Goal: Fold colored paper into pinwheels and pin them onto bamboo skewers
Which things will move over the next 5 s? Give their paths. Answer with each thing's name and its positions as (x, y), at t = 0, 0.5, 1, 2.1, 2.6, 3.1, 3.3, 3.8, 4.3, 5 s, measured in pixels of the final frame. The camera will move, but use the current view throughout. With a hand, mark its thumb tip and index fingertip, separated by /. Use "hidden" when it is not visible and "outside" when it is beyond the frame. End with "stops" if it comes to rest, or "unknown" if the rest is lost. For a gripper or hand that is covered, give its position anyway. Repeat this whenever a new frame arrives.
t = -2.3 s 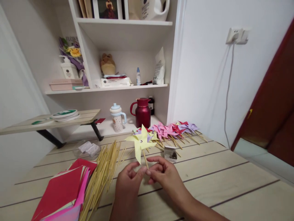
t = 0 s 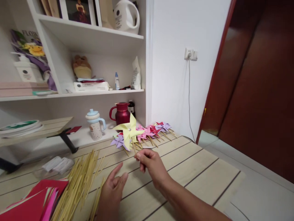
pale yellow paper pinwheel on a skewer: (130, 131) (155, 129) (155, 131) (157, 128) (164, 127) (163, 131) stops
small open box of metal pins: (147, 154) (147, 154) (147, 154) (147, 154) (147, 154) (147, 154) (147, 154) (147, 154) (148, 158) (142, 170)
left hand: (127, 171)/(122, 165) (126, 172)/(125, 173) (129, 172)/(129, 178) (128, 173)/(129, 178) (130, 173)/(130, 179) (130, 174)/(131, 180) (130, 174)/(131, 181) (131, 173)/(132, 179) (129, 173)/(131, 180) (129, 173)/(131, 177)
right hand: (136, 154)/(136, 160) (164, 139)/(165, 139) (165, 143)/(166, 141) (166, 141)/(165, 146) (173, 140)/(174, 138) unknown

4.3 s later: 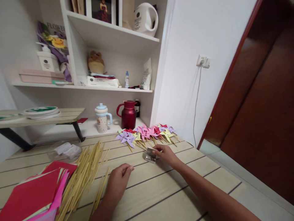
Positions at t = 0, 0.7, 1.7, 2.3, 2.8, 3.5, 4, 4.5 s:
small open box of metal pins: (151, 155) (145, 166) stops
left hand: (133, 166)/(134, 173) (133, 166)/(135, 170) (132, 167)/(134, 173) (132, 168)/(134, 174) (132, 167)/(134, 174) (132, 167)/(134, 172) (132, 166)/(134, 166) (133, 171)/(134, 167)

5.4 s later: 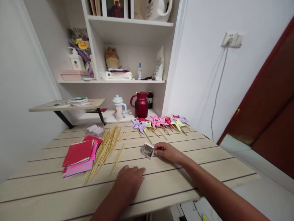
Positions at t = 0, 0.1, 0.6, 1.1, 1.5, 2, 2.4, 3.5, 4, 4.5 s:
left hand: (141, 178)/(145, 172) (139, 179)/(143, 174) (135, 178)/(142, 170) (144, 168)/(150, 159) (141, 170)/(150, 163) (141, 170)/(151, 163) (144, 168)/(150, 159) (79, 155)/(84, 149) (84, 161)/(88, 150) (84, 160)/(88, 150)
right hand: (156, 153)/(154, 153) (155, 157)/(151, 149) (146, 150)/(146, 150) (146, 150)/(148, 148) (148, 143)/(153, 150) (151, 142)/(149, 141) (148, 149)/(148, 142) (157, 144)/(156, 142) (157, 144)/(156, 144) (155, 145)/(154, 144)

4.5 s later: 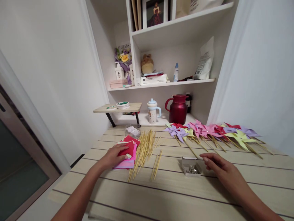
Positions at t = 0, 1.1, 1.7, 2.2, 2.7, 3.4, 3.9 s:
small open box of metal pins: (192, 167) (214, 170) (226, 171) stops
left hand: (128, 156)/(130, 147) (128, 154)/(129, 148) (126, 152)/(127, 152) (123, 143)/(125, 145) (128, 156)/(129, 150) stops
right hand: (206, 159)/(202, 158) (212, 163)/(217, 169) (238, 151)/(234, 139) (174, 164)/(170, 159) (174, 166)/(171, 166) (174, 168)/(171, 167) (159, 160)/(153, 155)

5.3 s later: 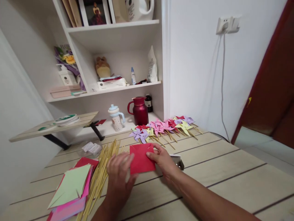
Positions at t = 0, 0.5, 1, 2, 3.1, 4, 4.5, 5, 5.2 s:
red paper square with diagonal slits: (142, 158) (144, 160) (132, 159) (132, 157) (133, 160) (135, 161) (135, 161) (139, 164) (142, 166)
left hand: (137, 169)/(134, 155) (138, 158)/(139, 150) (129, 158)/(130, 153) (128, 158)/(131, 155) (129, 158)/(134, 156) (133, 160)/(137, 162) (136, 161)/(140, 160) (140, 165)/(140, 166) (141, 167)/(142, 168)
right hand: (145, 153)/(147, 147) (147, 154)/(148, 148) (139, 161)/(143, 148) (143, 169)/(135, 159) (139, 169)/(138, 167) (141, 165)/(144, 171) (140, 167)/(146, 173) (143, 162)/(148, 142) (142, 166)/(143, 160)

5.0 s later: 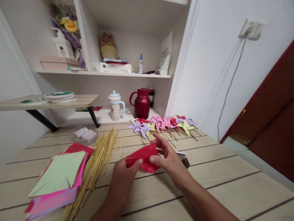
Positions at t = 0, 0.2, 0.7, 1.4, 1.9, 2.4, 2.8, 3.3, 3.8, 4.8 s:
red paper square with diagonal slits: (144, 158) (146, 160) (148, 148) (143, 154) (142, 154) (142, 155) (143, 154) (127, 148) (132, 149) (138, 150)
left hand: (145, 159)/(143, 160) (146, 161)/(146, 162) (127, 148)/(125, 145) (145, 155)/(147, 158) (144, 157)/(143, 163) (144, 157)/(145, 161) (143, 155)/(145, 156) (129, 147)/(128, 150) (132, 151)/(134, 158) (141, 153)/(140, 158)
right hand: (150, 156)/(154, 135) (147, 160)/(147, 154) (151, 146)/(151, 143) (147, 151)/(146, 149) (146, 153)/(144, 152) (146, 153)/(144, 153) (147, 153)/(145, 151) (147, 156)/(149, 139) (142, 162)/(139, 163) (145, 156)/(149, 161)

